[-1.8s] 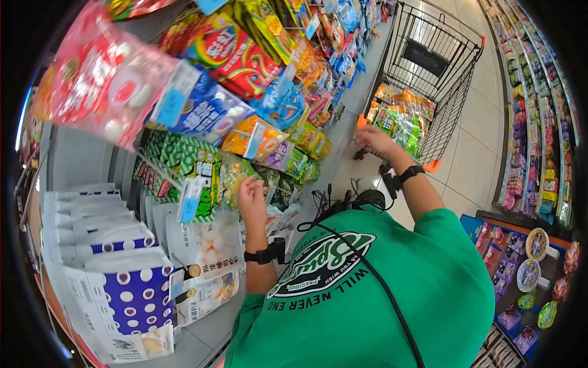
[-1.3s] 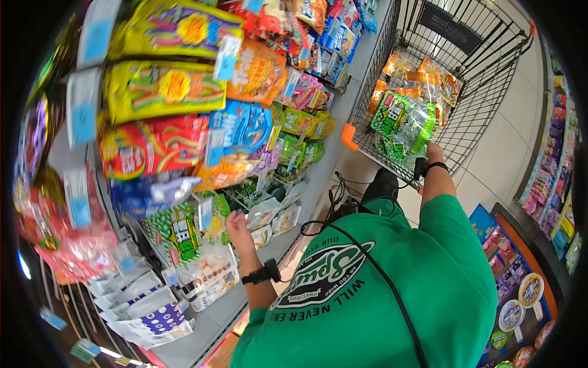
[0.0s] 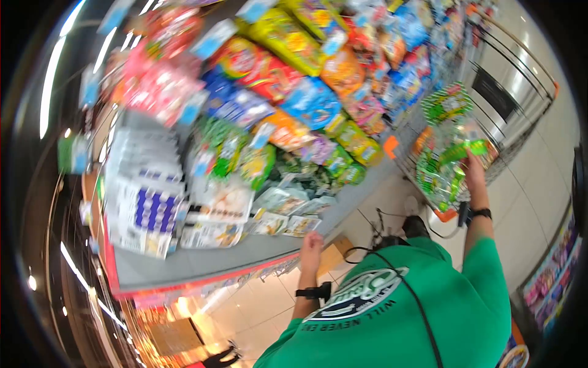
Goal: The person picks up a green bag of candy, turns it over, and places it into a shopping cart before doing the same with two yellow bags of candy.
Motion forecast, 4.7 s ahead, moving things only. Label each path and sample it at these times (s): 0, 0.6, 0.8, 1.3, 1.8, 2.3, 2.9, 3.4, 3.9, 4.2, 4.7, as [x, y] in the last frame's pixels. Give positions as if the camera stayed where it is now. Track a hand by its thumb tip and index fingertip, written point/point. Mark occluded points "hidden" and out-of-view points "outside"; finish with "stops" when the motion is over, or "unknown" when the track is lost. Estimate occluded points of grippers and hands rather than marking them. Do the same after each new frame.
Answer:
green striped candy bag: [455, 124] [262, 245] [196, 279] [183, 320] outside [267, 352] [245, 342] [247, 276] [235, 185] [238, 180] [237, 159]
left hand: [319, 239]/[317, 233] [303, 319]/[299, 315] [305, 349]/[302, 346] [368, 343]/[369, 342] [296, 328]/[289, 321] [260, 346]/[267, 339] [260, 337]/[263, 329] [264, 317]/[261, 308] [276, 306]/[275, 302] [267, 290]/[265, 286] [242, 212]/[241, 207]
right hand: [468, 150]/[466, 154] [341, 237]/[321, 227] [274, 267]/[260, 261] [264, 316]/[251, 309] [288, 337]/[271, 338] [305, 327]/[298, 330] [302, 323]/[296, 311] [290, 270]/[288, 268] [273, 181]/[274, 189] [273, 174]/[273, 182] [266, 152]/[272, 152]

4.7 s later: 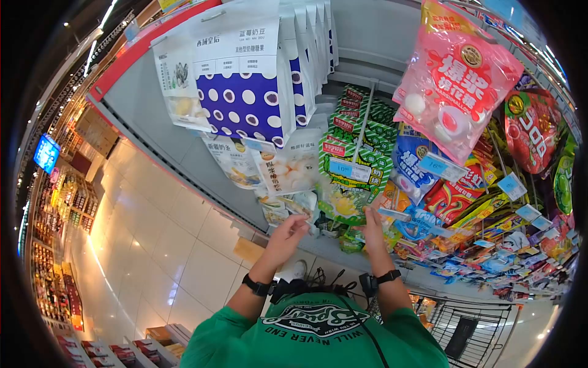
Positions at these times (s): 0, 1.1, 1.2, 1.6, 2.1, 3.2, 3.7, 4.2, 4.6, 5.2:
green striped candy bag: [352, 179] [343, 166] [343, 168] [350, 167] [348, 172] [345, 166] [343, 172] [352, 176] [355, 169] [355, 169]
left hand: [304, 228]/[306, 219] [334, 194]/[340, 187] [333, 201]/[338, 197] [341, 193]/[345, 190] [335, 199]/[339, 197] [315, 200]/[318, 198] [330, 206]/[331, 206] [348, 215]/[350, 207] [356, 219]/[351, 208] [336, 263]/[336, 253]
right hand: [370, 209]/[367, 206] [350, 198]/[366, 196] [348, 199]/[363, 198] [351, 191]/[361, 193] [351, 199]/[370, 201] [336, 188]/[339, 186] [336, 207]/[339, 206] [404, 295]/[401, 292] [388, 334]/[384, 336] [375, 312]/[376, 309]

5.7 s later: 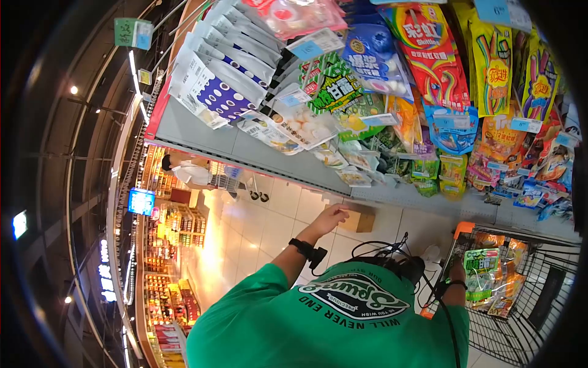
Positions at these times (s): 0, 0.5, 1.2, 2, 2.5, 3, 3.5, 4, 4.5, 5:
green striped candy bag: [481, 273] [464, 282] [258, 251] [254, 232] [271, 225] [291, 193] [329, 160] [336, 134] [344, 122] [352, 117]
left hand: [346, 214]/[348, 208] [343, 222]/[349, 217] [262, 244]/[269, 233] [238, 249]/[247, 235] [261, 247]/[269, 236] [267, 225]/[275, 219] [304, 187]/[306, 182] [310, 157]/[313, 153] [319, 140]/[322, 140] [324, 122]/[325, 118]
right hand: [452, 268]/[454, 266] [463, 287]/[466, 287] [259, 273]/[254, 265] [255, 261]/[264, 253] [270, 256]/[281, 243] [305, 216]/[308, 206] [349, 173]/[348, 169] [359, 149]/[359, 146] [356, 138]/[362, 138] [364, 118]/[382, 116]

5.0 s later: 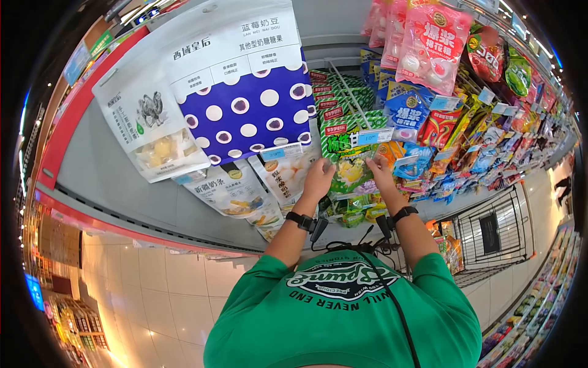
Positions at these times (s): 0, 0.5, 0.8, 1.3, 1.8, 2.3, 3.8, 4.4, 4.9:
green striped candy bag: [352, 161] [348, 157] [348, 154] [352, 157] [350, 152] [351, 154] [350, 140] [354, 150] [354, 150]
left hand: [334, 166]/[327, 162] [342, 177]/[325, 169] [343, 171]/[323, 166] [352, 179]/[342, 176] [338, 168]/[326, 164] [339, 177]/[327, 184] [357, 169]/[353, 166] [347, 196]/[340, 192] [279, 293]/[278, 289]
right hand: [367, 161]/[373, 158] [357, 172]/[374, 154] [355, 165]/[367, 148] [364, 152]/[370, 141] [362, 156]/[371, 150] [363, 166]/[374, 156] [357, 171]/[356, 161] [397, 200]/[397, 202] [413, 233]/[413, 235]

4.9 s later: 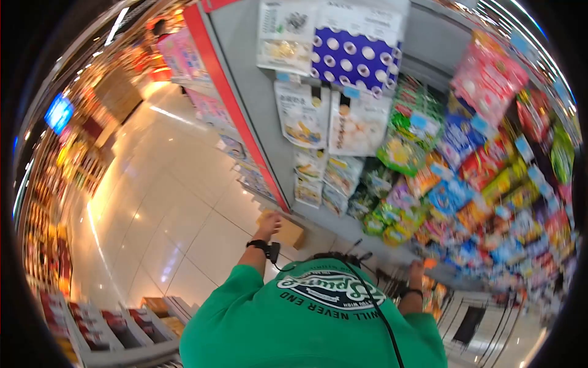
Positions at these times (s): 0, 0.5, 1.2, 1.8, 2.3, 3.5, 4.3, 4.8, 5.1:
green striped candy bag: hidden [410, 302] [410, 302] [409, 304] [402, 302] [452, 302] [328, 201] [372, 183] [387, 196]
left hand: [278, 215]/[279, 214] [221, 304]/[217, 300] [245, 266]/[246, 265] [273, 283]/[269, 282] [277, 288]/[271, 288] [296, 245]/[295, 244] [279, 202]/[287, 199] [335, 182]/[338, 182] [367, 190]/[367, 182]
right hand: [413, 260]/[411, 263] [364, 341]/[364, 338] [390, 317]/[389, 317] [423, 315]/[423, 316] [429, 294]/[435, 294] [453, 309]/[447, 313] [354, 200]/[349, 190] [370, 218]/[366, 215] [387, 204]/[376, 207]

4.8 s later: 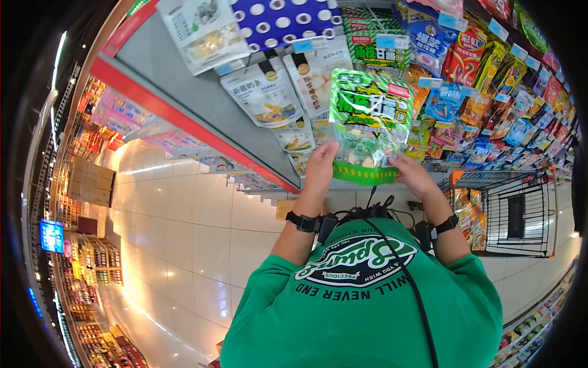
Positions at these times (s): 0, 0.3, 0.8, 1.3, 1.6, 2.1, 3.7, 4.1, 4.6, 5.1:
green striped candy bag: [369, 126] [394, 127] [390, 108] [392, 87] [388, 88] [388, 84] [382, 73] stops
left hand: [335, 144]/[338, 143] [371, 136]/[366, 128] [363, 102]/[364, 106] [369, 78]/[368, 82] [365, 81]/[363, 84] [369, 75]/[360, 72] [287, 260]/[282, 251] [274, 287]/[270, 282] [321, 223]/[320, 218] [318, 273]/[313, 272]
right hand: [388, 162]/[382, 162] [396, 140]/[387, 147] [415, 119]/[396, 130] [428, 108]/[411, 112] [420, 112]/[407, 115] [413, 104]/[401, 108] [407, 212]/[409, 210] [420, 291]/[420, 294] [458, 245]/[456, 248] [446, 234]/[444, 235]

